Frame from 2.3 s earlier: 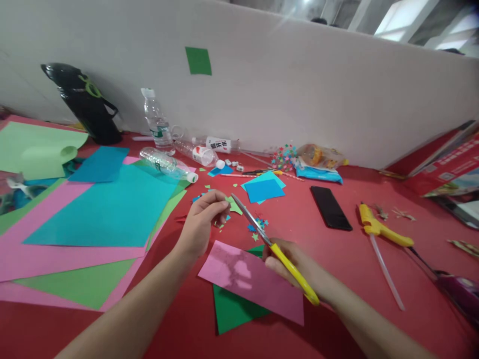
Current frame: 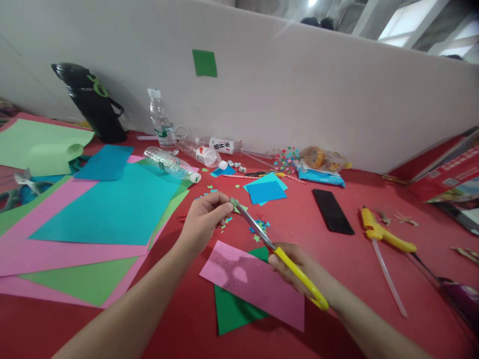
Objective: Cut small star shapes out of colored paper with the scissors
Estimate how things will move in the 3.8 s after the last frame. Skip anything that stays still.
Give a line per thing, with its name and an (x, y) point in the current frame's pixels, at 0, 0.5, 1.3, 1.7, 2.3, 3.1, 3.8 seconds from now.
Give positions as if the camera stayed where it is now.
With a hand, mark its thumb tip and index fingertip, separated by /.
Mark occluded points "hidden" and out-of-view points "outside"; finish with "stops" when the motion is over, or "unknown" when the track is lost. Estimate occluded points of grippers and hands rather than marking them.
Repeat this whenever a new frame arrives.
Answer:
yellow-handled scissors: (277, 250) (277, 250) (276, 249) (275, 251) (274, 252) (282, 233) (293, 221)
left hand: (233, 205)/(230, 212) (233, 205)/(230, 212) (235, 205)/(232, 209) (237, 205)/(232, 211) (238, 205)/(233, 213) (241, 211)/(238, 220) (233, 213)/(238, 216)
right hand: (263, 258)/(280, 268) (263, 257)/(280, 269) (265, 258)/(275, 271) (262, 253)/(268, 271) (261, 256)/(269, 273) (274, 231)/(277, 250) (283, 219)/(282, 237)

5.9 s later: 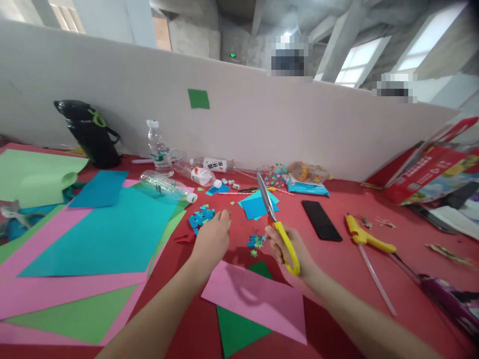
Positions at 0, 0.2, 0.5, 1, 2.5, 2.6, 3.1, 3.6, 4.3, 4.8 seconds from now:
yellow-handled scissors: (276, 223) (262, 217) (266, 220) (270, 228) (266, 246) stops
small light green paper piece: hidden (242, 237) (251, 238) (226, 208) (232, 211) (232, 211) (232, 210) (233, 211) (234, 214) (235, 218)
left hand: (227, 230)/(234, 221) (245, 236)/(245, 224) (257, 240)/(252, 235) (229, 212)/(222, 218) (234, 216)/(232, 223) (234, 216)/(232, 223) (234, 216)/(232, 223) (232, 216)/(231, 223) (233, 217)/(229, 225) (235, 221)/(231, 228)
right hand: (262, 224)/(270, 238) (249, 228)/(261, 233) (255, 230)/(263, 237) (260, 241)/(275, 243) (255, 252)/(262, 260) (256, 252)/(265, 262) (257, 249)/(272, 260) (259, 248)/(267, 259) (257, 248)/(269, 263) (254, 245)/(267, 264)

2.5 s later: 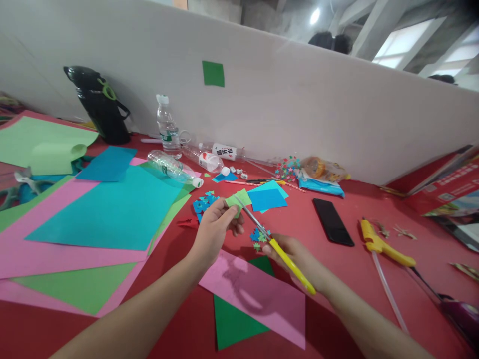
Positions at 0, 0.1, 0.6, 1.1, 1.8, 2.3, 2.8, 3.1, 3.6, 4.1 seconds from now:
yellow-handled scissors: (272, 241) (273, 241) (273, 240) (275, 239) (272, 241) (271, 240) (280, 225) (284, 223) (280, 229) (273, 238)
small light green paper piece: (238, 200) (238, 201) (238, 199) (239, 201) (239, 203) (241, 208) (250, 219) (263, 239) (241, 204) (235, 198)
left hand: (240, 206)/(237, 213) (240, 206)/(238, 213) (240, 206)/(237, 213) (238, 206)/(236, 213) (238, 207)/(234, 215) (240, 212)/(236, 218) (254, 229)/(248, 233) (265, 244)/(259, 250) (244, 209)/(237, 215) (236, 204)/(233, 211)
right hand: (259, 247)/(265, 256) (260, 247)/(268, 258) (262, 244)/(276, 257) (264, 243)/(271, 255) (262, 243)/(272, 259) (258, 239)/(270, 260) (265, 231)/(279, 252) (269, 237)/(283, 255) (266, 238)/(275, 248) (262, 248)/(275, 260)

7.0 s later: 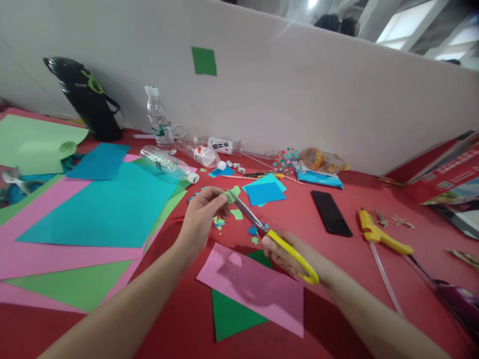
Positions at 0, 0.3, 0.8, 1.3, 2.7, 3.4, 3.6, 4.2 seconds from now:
small light green paper piece: (232, 193) (231, 194) (231, 194) (231, 193) (231, 193) (225, 190) stops

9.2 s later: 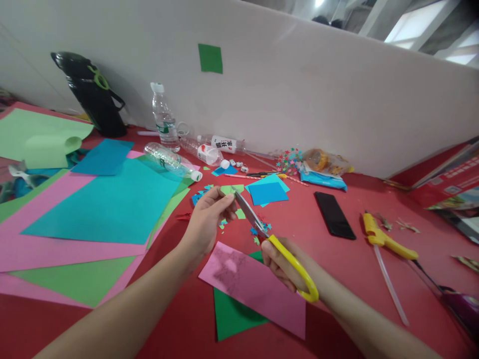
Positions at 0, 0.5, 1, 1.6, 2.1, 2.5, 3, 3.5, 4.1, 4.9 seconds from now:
left hand: (235, 195)/(231, 203) (235, 195)/(230, 204) (225, 191)/(222, 197) stops

